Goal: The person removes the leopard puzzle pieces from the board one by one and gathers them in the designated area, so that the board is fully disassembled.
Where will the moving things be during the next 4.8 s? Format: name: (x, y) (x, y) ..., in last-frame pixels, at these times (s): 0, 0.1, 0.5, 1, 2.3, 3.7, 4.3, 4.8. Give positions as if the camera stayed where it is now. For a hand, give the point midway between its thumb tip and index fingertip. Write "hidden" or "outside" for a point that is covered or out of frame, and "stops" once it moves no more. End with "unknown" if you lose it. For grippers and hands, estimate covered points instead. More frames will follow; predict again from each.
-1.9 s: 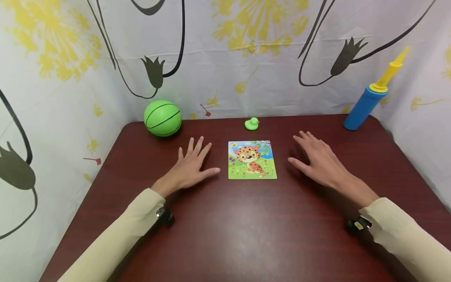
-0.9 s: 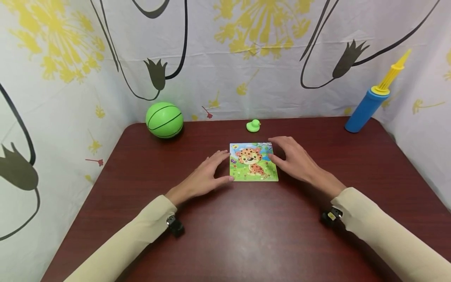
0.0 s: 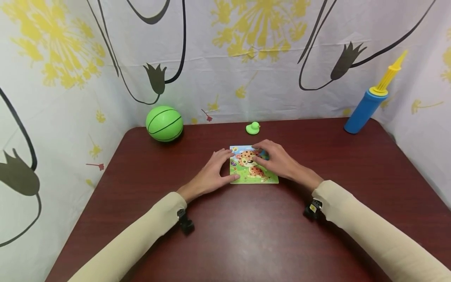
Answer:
right hand: (256, 153) (255, 154) (252, 154) (245, 155) (238, 154) (239, 152) (241, 149) (242, 149)

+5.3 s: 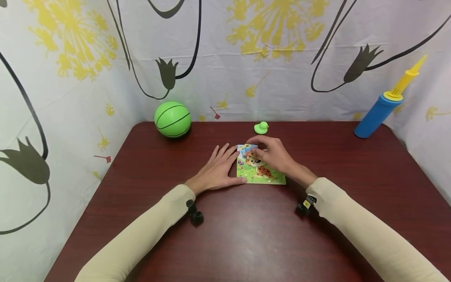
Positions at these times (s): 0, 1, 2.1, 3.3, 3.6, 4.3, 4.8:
sky-blue corner puzzle piece with leopard ear: (251, 151) (276, 148) (296, 145) stops
right hand: (253, 147) (280, 144) (300, 141) (295, 142) (288, 144) (271, 149) (264, 152)

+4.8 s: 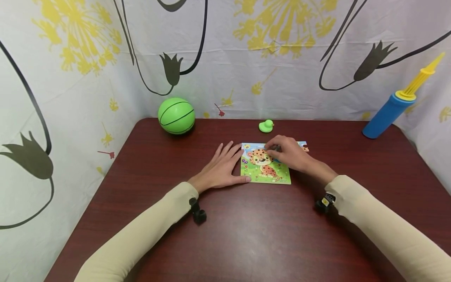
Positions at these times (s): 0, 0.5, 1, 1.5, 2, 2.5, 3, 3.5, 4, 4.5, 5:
edge puzzle piece with spotted leopard head: (263, 151) (263, 151) (263, 151) (263, 151) (264, 151) (264, 151) (264, 150) (265, 149) (269, 149) (278, 147) (289, 146)
right hand: (269, 151) (266, 152) (264, 154) (264, 153) (264, 152) (265, 151) (267, 147) (268, 151) (271, 150) (281, 149) (294, 146)

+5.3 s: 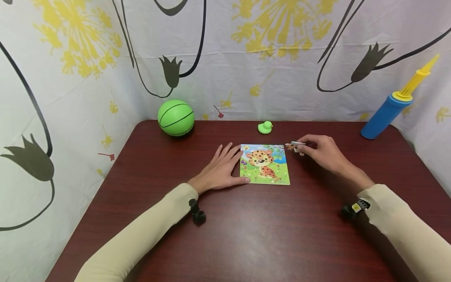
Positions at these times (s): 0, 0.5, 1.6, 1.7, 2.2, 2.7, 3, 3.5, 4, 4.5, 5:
edge puzzle piece with spotted leopard head: (297, 146) (312, 145) (319, 146) stops
right hand: (301, 146) (317, 142) (324, 143) (324, 143) (321, 143) (321, 144) (320, 141) (306, 144) (291, 150) (282, 155) (279, 156)

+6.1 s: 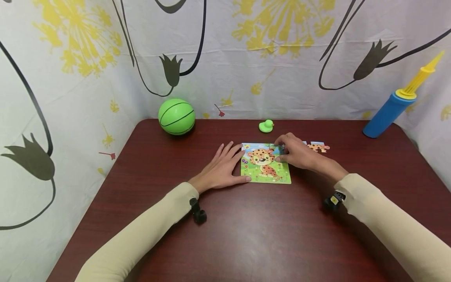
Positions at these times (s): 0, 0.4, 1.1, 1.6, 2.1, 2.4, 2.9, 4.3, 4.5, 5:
green and blue corner puzzle piece: (278, 151) (278, 150) (279, 150) (281, 151) (285, 148) (289, 147) (299, 145) (332, 142) (336, 143) (341, 147)
right hand: (279, 152) (280, 147) (284, 148) (284, 149) (289, 145) (295, 143) (305, 141) (340, 136) (344, 137) (346, 141)

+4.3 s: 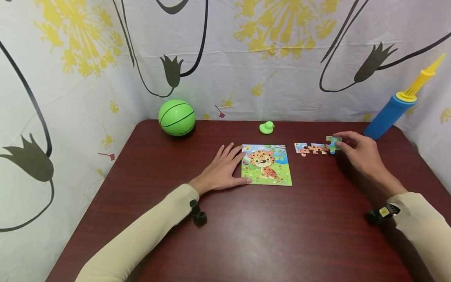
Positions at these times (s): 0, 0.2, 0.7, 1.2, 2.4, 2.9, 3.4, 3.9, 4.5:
green and blue corner puzzle piece: (333, 144) (337, 145) (341, 149) (338, 150) stops
right hand: (340, 138) (344, 139) (346, 143) (344, 145) (342, 143) (334, 141) (314, 143) (296, 147) (281, 157)

